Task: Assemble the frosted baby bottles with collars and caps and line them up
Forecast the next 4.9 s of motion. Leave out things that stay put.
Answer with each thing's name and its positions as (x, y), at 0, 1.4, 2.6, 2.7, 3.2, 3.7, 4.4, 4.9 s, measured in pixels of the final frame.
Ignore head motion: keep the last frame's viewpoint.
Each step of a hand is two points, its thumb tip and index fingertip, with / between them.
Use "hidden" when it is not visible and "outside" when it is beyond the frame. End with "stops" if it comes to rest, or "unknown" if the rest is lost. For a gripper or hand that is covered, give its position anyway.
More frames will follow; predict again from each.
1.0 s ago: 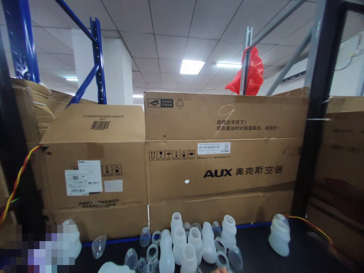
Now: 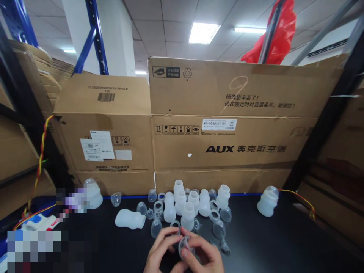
frosted baby bottle: (188, 216) (188, 216) (188, 216) (188, 216) (188, 216) (188, 216) (176, 236) (182, 241)
translucent bottle collar: (185, 246) (183, 254) (187, 256) (188, 256) (175, 253) (177, 241) (160, 233) (165, 236)
clear silicone nipple: (187, 247) (179, 253) (180, 252) (182, 252) (169, 248) (171, 240) (154, 229) (159, 231)
right hand: (184, 252)/(182, 250) (185, 271)/(178, 258) (190, 264)/(188, 260) (192, 252)/(191, 246) (193, 248)/(187, 233) (189, 241)/(183, 220) (191, 249)/(184, 231) unknown

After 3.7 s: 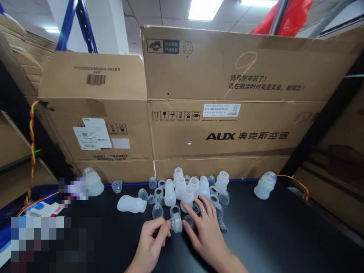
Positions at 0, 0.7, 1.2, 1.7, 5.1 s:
frosted baby bottle: (188, 198) (177, 218) (182, 223) (188, 228) (170, 233)
translucent bottle collar: (177, 223) (161, 216) (166, 218) (171, 221) (175, 224)
clear silicone nipple: (171, 222) (155, 213) (159, 215) (164, 218) (176, 218)
left hand: (170, 221)/(169, 242) (157, 210)/(159, 224) unknown
right hand: (189, 222)/(183, 204) (190, 229)/(184, 214) unknown

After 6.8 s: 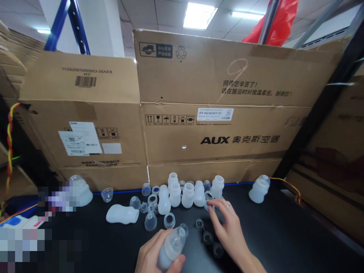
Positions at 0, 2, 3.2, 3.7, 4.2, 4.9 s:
frosted baby bottle: (168, 253) (243, 198) stops
translucent bottle collar: (174, 243) (246, 191) stops
translucent bottle collar: (169, 221) (169, 221) (169, 221) (169, 221) (169, 221) (178, 242)
clear dome cap: (179, 237) (248, 186) stops
clear silicone nipple: hidden hidden hidden hidden (196, 225) (188, 249)
right hand: (211, 211)/(207, 208) (241, 196)/(254, 186) unknown

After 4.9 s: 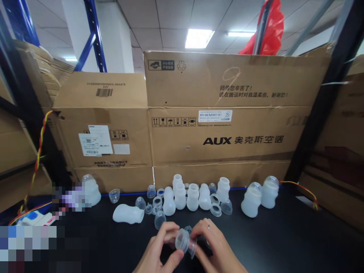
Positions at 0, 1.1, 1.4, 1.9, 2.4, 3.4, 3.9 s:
frosted baby bottle: (193, 197) (193, 197) (193, 197) (193, 197) (193, 197) (185, 243) (191, 248)
translucent bottle collar: (182, 240) (191, 260) (164, 223) (167, 231) (167, 232) (167, 236) (169, 240)
clear silicone nipple: (192, 246) (182, 257) (163, 224) (166, 232) hidden hidden (161, 237)
left hand: (181, 255)/(180, 229) outside/(192, 249) (164, 230)/(167, 218) (170, 237)/(170, 221) unknown
right hand: (195, 242)/(193, 243) (182, 256)/(185, 244) (194, 237)/(189, 229) (199, 220)/(194, 205) (194, 218)/(188, 202) (195, 256)/(187, 259) (193, 241)/(188, 230)

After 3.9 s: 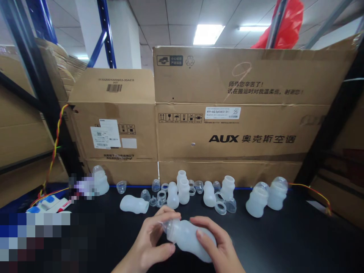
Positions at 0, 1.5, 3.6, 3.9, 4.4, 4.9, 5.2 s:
frosted baby bottle: (193, 239) (188, 259) (186, 240) (186, 240) (183, 244) (219, 206) (295, 189)
translucent bottle collar: (172, 231) (181, 245) (186, 230) (187, 231) (184, 236) (231, 201) (308, 185)
clear dome cap: (165, 211) (165, 211) (186, 223) (188, 223) (185, 229) (237, 199) (317, 184)
clear silicone nipple: (165, 226) (179, 240) hidden hidden hidden hidden hidden
left hand: (172, 249)/(177, 217) (186, 272)/(189, 243) (187, 243)/(184, 217) (187, 243)/(186, 217) (184, 240)/(187, 226) (176, 230)/(179, 206) (177, 234)/(185, 216)
right hand: (196, 233)/(191, 223) (194, 237)/(181, 237) (176, 251)/(179, 227) (181, 258)/(180, 235) (178, 261)/(177, 241) (214, 213)/(218, 202) (280, 187)/(293, 189)

